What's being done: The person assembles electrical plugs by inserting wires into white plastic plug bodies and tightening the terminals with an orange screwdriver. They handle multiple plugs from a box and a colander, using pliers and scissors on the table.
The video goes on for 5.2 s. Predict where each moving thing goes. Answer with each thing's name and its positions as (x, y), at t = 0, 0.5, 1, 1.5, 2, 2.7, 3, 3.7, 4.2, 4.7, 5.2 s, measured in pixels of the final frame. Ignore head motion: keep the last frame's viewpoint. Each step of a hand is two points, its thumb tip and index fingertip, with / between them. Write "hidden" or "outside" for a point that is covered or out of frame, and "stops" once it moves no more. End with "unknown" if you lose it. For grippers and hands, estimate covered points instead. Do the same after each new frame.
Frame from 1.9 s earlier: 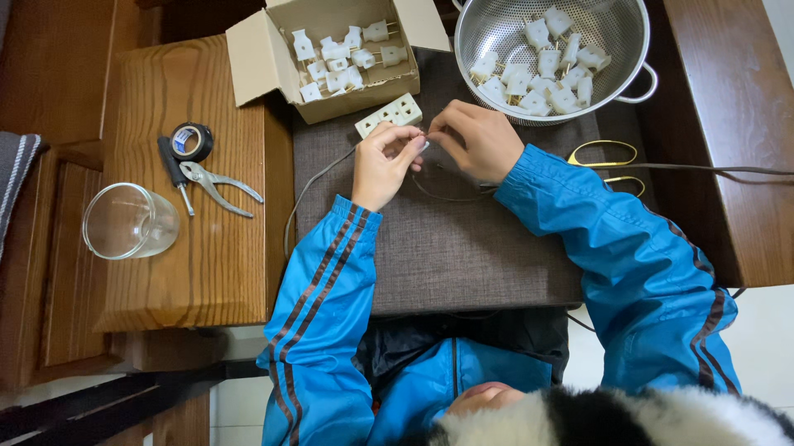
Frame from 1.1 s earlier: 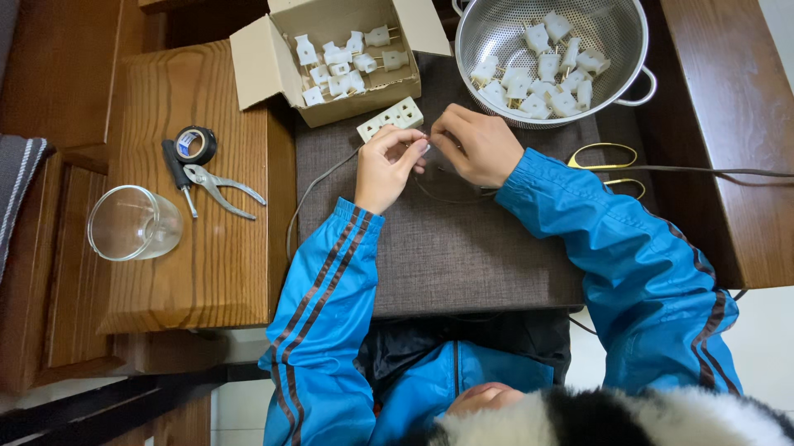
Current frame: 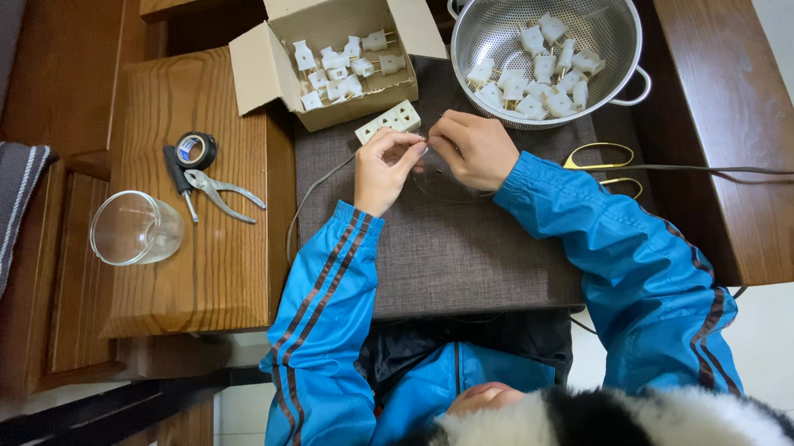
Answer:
grey electrical cable: (645, 166) (645, 166) (647, 166) (648, 165) (649, 166) (649, 165) (647, 165) (643, 150) (645, 140) stops
left hand: (422, 144)/(422, 138) (426, 153)/(426, 147) (427, 154)/(428, 147) (428, 154)/(428, 147) (430, 154)/(428, 145) (426, 149)/(424, 141) (426, 145)/(417, 139) (416, 142)/(408, 144) (419, 141)/(419, 140) (423, 147)/(422, 144) (405, 130)/(386, 99)
right hand: (432, 135)/(437, 143) (428, 146)/(430, 141) (430, 143)/(436, 142) (431, 142)/(436, 141) (430, 142)/(435, 139) (431, 140)/(436, 139) (431, 132)/(430, 130) (418, 158)/(417, 146) (423, 144)/(423, 140) (431, 136)/(432, 140) (422, 149)/(424, 151)

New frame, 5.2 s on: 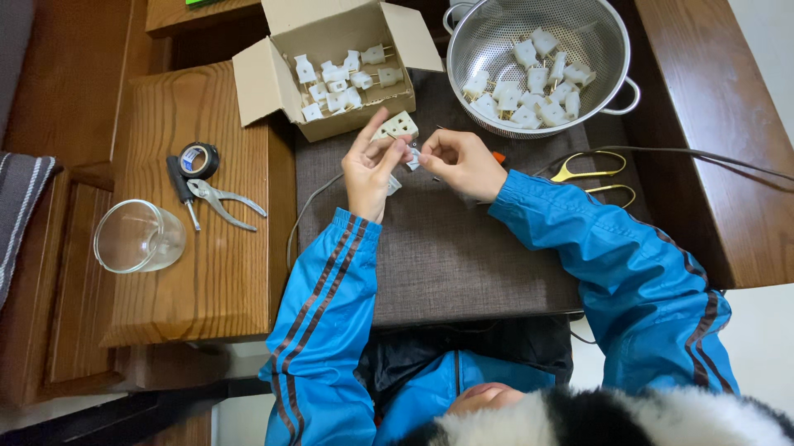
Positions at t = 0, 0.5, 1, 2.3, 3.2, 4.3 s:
orange screwdriver: (496, 156) (496, 156) (496, 156) (496, 156) hidden (425, 138)
small brass plug prong: hidden hidden (410, 150) (410, 150) (407, 146) (384, 133)
left hand: (403, 140)/(385, 111) (414, 146)/(408, 140) (410, 145)/(406, 142) (419, 151)/(411, 147) (408, 142)/(412, 144) (383, 137)/(379, 121)
right hand: (420, 158)/(423, 160) (423, 153)/(424, 156) (422, 153)/(423, 153) (422, 161)/(421, 154) (425, 149)/(423, 146) (434, 133)/(429, 132)

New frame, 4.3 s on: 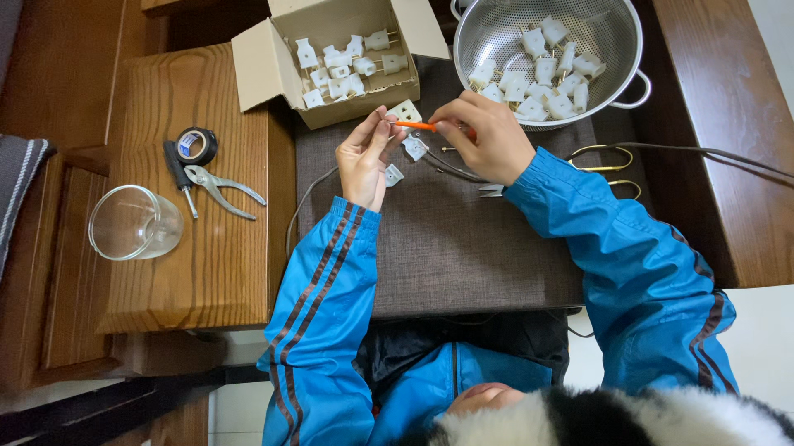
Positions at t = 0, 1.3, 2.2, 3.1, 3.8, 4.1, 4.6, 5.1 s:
orange screwdriver: (431, 126) (447, 117) (442, 119) (444, 120) (445, 118) (445, 117) (444, 117) (436, 119)
right hand: (440, 121)/(435, 120) (440, 121)/(441, 113) (457, 107)/(447, 100) (457, 102)/(453, 99) (456, 107)/(452, 96) (456, 106)/(455, 94) (454, 108)/(453, 95) (448, 118)/(444, 110)

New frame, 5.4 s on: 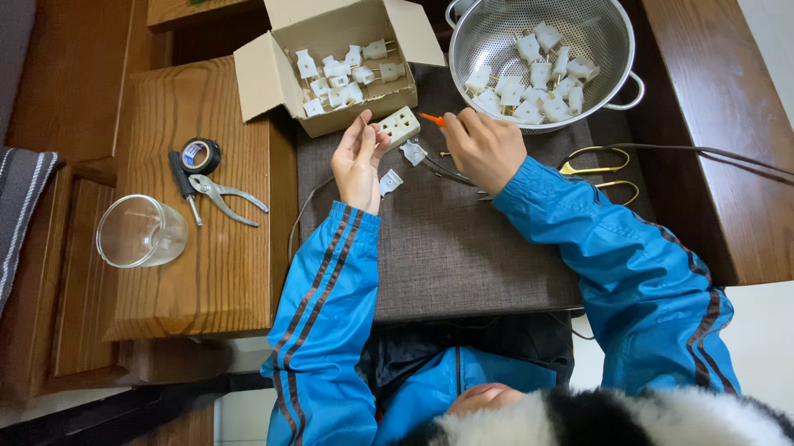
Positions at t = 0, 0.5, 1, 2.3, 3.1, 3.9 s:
orange screwdriver: (439, 121) (449, 132) (452, 133) hidden hidden hidden
small brass plug prong: (368, 125) (375, 128) (379, 127) (395, 133) (409, 140) (413, 142)
left hand: (369, 127)/(367, 114) (378, 129)/(376, 120) (385, 128)/(384, 120) (400, 136)/(403, 129) (415, 142)/(417, 131) (420, 146)/(417, 137)
right hand: (449, 126)/(453, 125) (453, 151)/(455, 146) (432, 170)/(436, 159) (424, 159)/(424, 155) (425, 143)/(418, 135) (423, 144)/(423, 141)

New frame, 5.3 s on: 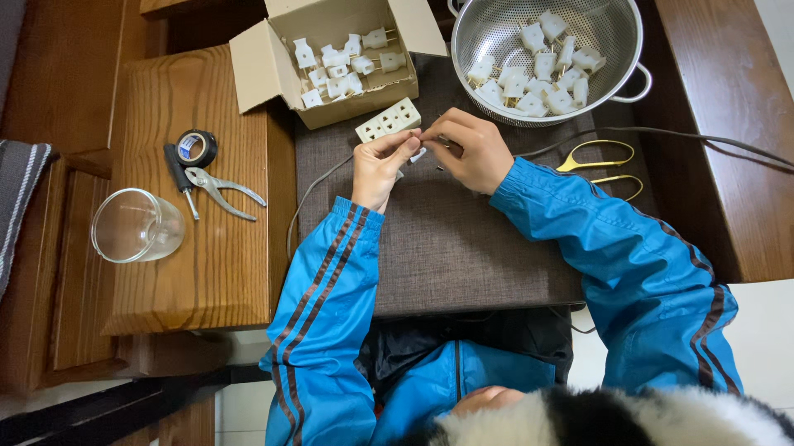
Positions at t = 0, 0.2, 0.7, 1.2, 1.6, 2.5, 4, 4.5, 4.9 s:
grey electrical cable: (639, 129) (640, 128) (639, 122) (638, 126) (631, 119) (629, 133) (628, 140) stops
small brass plug prong: (416, 136) (416, 136) (416, 137) (417, 139) (415, 135) hidden (391, 123) (399, 128) (404, 130)
left hand: (419, 140)/(416, 130) (419, 139)/(416, 130) (420, 140)/(418, 130) (420, 141)/(419, 132) (418, 139)/(416, 129) (424, 134)/(425, 122) (390, 128)/(392, 119) (401, 132)/(399, 127) (407, 135)/(405, 130)

